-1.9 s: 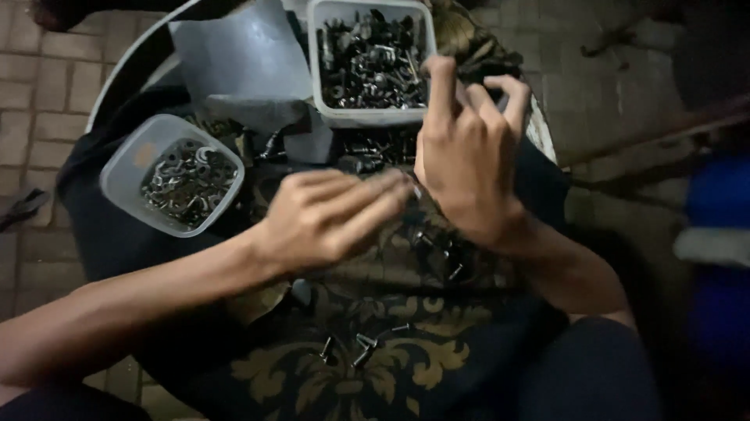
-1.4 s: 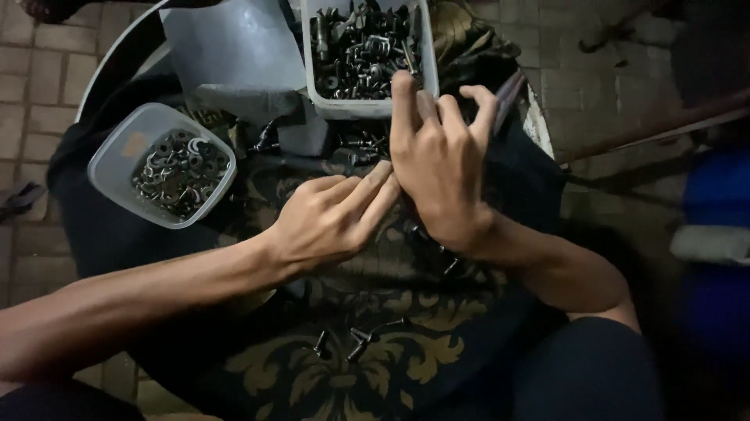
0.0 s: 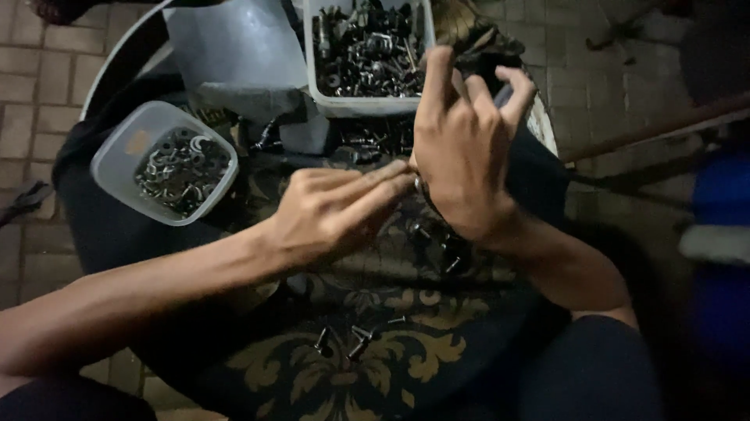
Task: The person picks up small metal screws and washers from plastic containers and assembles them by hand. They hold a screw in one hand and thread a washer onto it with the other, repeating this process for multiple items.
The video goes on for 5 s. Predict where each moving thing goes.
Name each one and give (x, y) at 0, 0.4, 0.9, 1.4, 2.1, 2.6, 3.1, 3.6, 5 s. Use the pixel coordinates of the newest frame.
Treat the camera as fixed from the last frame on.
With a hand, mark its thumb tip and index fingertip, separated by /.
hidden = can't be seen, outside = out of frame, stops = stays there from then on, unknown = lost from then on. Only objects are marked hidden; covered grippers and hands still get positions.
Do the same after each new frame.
round-headed metal screw: (417, 182) (403, 155) (380, 112) (372, 115) (370, 119) (369, 123) (373, 129) (372, 130) (375, 143)
folded olive sandpaper piece: hidden hidden (427, 91) (388, 83) (404, 81) (406, 86) (423, 90) (422, 81) (425, 102)
left hand: (392, 196)/(407, 176) (376, 199)/(395, 181) (374, 121)/(379, 113) (358, 122)/(358, 108) (353, 132)/(364, 120) (355, 126)/(368, 117) (333, 125)/(368, 119) (369, 137)/(372, 119) (368, 143)/(375, 137)
right hand: (444, 84)/(438, 54) (422, 82)/(412, 76) (403, 81)/(418, 24) (411, 112)/(412, 96) (371, 165)/(363, 138) (386, 129)/(375, 137) (380, 139)/(378, 151) (395, 139)/(382, 130) (402, 172)/(388, 150)

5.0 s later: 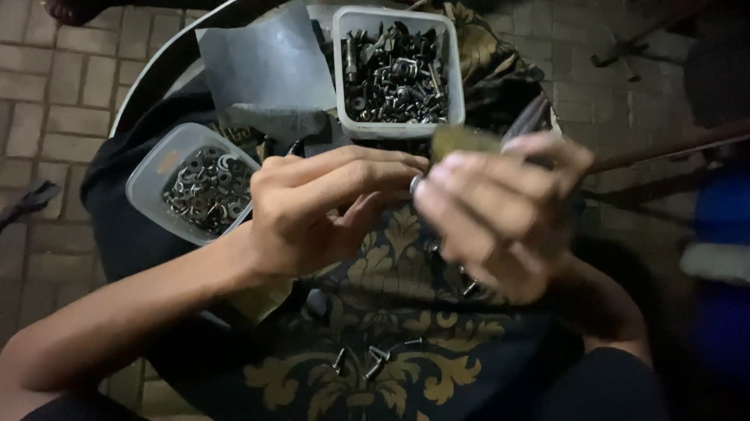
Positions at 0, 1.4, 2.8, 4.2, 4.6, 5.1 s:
folded olive sandpaper piece: (466, 147) (459, 143) (453, 172) (466, 151) (456, 159) (465, 159)
left hand: (410, 185)/(416, 179) (379, 177)/(407, 183) (362, 192)/(404, 179) (404, 179)/(409, 178) (389, 191)/(402, 188) (389, 192)/(409, 185)
right hand: (440, 213)/(427, 191) (416, 184)/(425, 184) (417, 209)/(398, 220) (426, 176)/(418, 188) (408, 194)/(409, 213) (422, 176)/(418, 202)

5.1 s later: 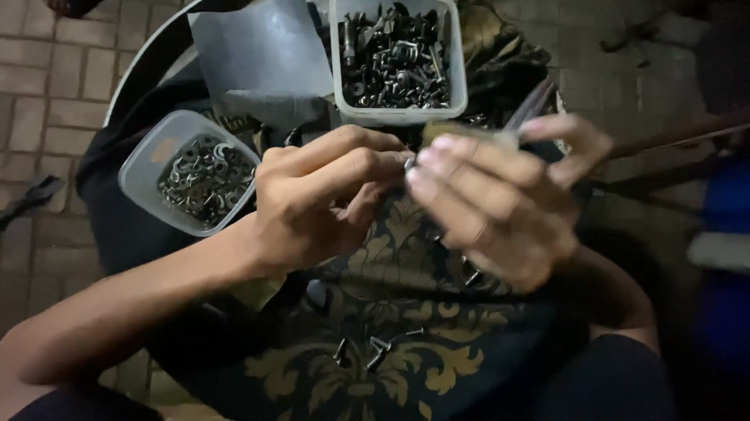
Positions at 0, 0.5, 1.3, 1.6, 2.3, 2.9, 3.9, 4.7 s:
folded olive sandpaper piece: (462, 139) (443, 163) (456, 134) (449, 154) (460, 143) hidden (450, 150) (457, 144)
left hand: (381, 175)/(404, 167) (384, 176)/(398, 173) (377, 172)/(406, 164) (392, 167)/(405, 163) (381, 174)/(405, 165) (383, 155)/(394, 158) (386, 158)/(399, 165) (391, 166)/(402, 174)
right hand: (417, 158)/(413, 185) (408, 197)/(390, 211) (401, 181)/(402, 188) (400, 186)/(399, 208) (418, 195)/(411, 193) (459, 149)/(448, 131) (415, 186)/(407, 200) (411, 194)/(410, 202)

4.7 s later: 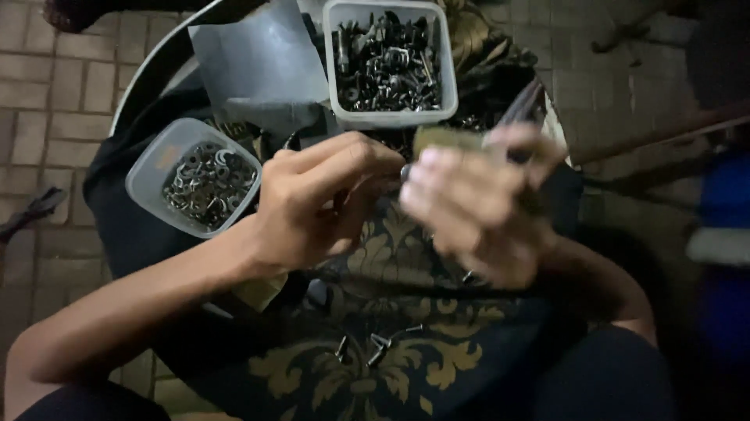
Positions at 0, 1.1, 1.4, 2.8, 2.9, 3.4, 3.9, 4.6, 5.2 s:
folded olive sandpaper piece: (449, 144) (454, 143) (458, 141) (462, 131) (446, 166) (467, 137) (470, 132) (465, 128) (454, 166)
left hand: (387, 166)/(397, 174) (372, 168)/(397, 180) (376, 171)/(400, 176) (377, 157)/(392, 169) (353, 175)/(392, 175) (401, 179)/(410, 181) (405, 185)/(413, 181) (397, 165)/(398, 167) (396, 168)/(396, 171)
right hand: (407, 193)/(405, 200) (416, 209)/(406, 206) (419, 193)/(411, 201) (416, 154)/(404, 180) (412, 209)/(389, 214) (416, 175)/(410, 201) (435, 209)/(423, 179) (439, 213)/(412, 170) (399, 195)/(399, 218)

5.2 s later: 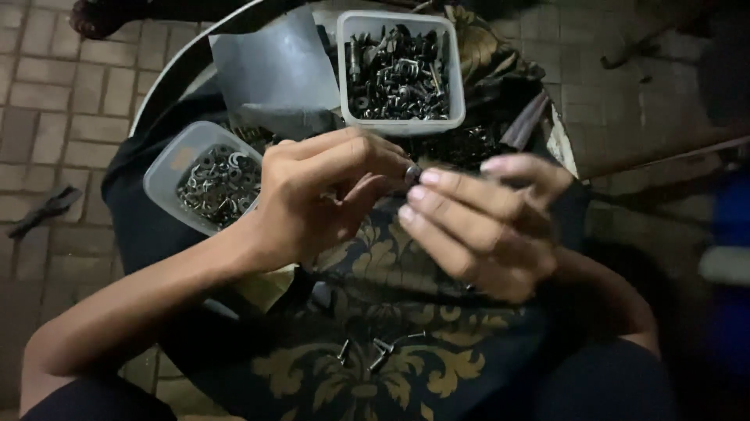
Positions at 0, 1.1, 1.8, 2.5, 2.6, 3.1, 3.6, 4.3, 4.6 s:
round-headed metal screw: (412, 174) (409, 167) (417, 181) (415, 178) (415, 177) (415, 178) (413, 205) (418, 239) (415, 235)
folded olive sandpaper piece: (459, 172) (464, 144) (466, 139) (447, 146) (446, 151) (454, 143) (455, 164) (463, 188) (466, 178)
left hand: (403, 172)/(402, 176) (401, 174)/(413, 168) (395, 173)/(408, 178) (403, 177)/(408, 183) (406, 173)/(406, 176) (403, 173)/(403, 177) (387, 200)/(394, 210) (415, 238)/(401, 236) (408, 232)/(403, 230)
right hand: (406, 199)/(405, 222) (433, 202)/(417, 197) (443, 227)/(425, 187) (427, 214)/(417, 197) (414, 211)/(411, 207) (436, 237)/(422, 196) (437, 256)/(426, 210) (442, 194)/(425, 249) (434, 226)/(421, 236)

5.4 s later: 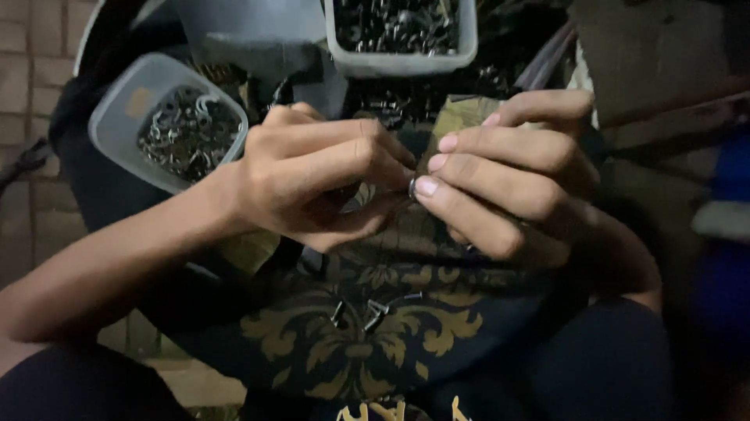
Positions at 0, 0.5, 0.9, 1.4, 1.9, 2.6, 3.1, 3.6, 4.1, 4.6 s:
round-headed metal screw: (412, 188) (411, 189) (406, 190) (413, 186) (418, 188) (418, 193) (417, 167) (416, 168) (407, 175) (412, 157)
folded olive sandpaper piece: (471, 119) (471, 118) (473, 154) (474, 147) (479, 154) (486, 133) (489, 117) (462, 109) (448, 108) (461, 105)
left hand: (406, 188)/(403, 182) (397, 189)/(396, 193) (397, 203)/(391, 188) (403, 192)/(399, 186) (403, 196)/(402, 185) (408, 196)/(408, 185) (398, 176)/(399, 176) (409, 169)/(399, 170) (406, 180)/(404, 174) (398, 164)/(396, 165)
right hand: (431, 173)/(420, 188) (433, 166)/(420, 186) (426, 201)/(406, 224) (427, 201)/(410, 224) (425, 203)/(408, 240) (453, 118)/(412, 227) (429, 184)/(420, 196) (461, 243)/(421, 179) (458, 236)/(414, 173) (430, 184)/(415, 184)

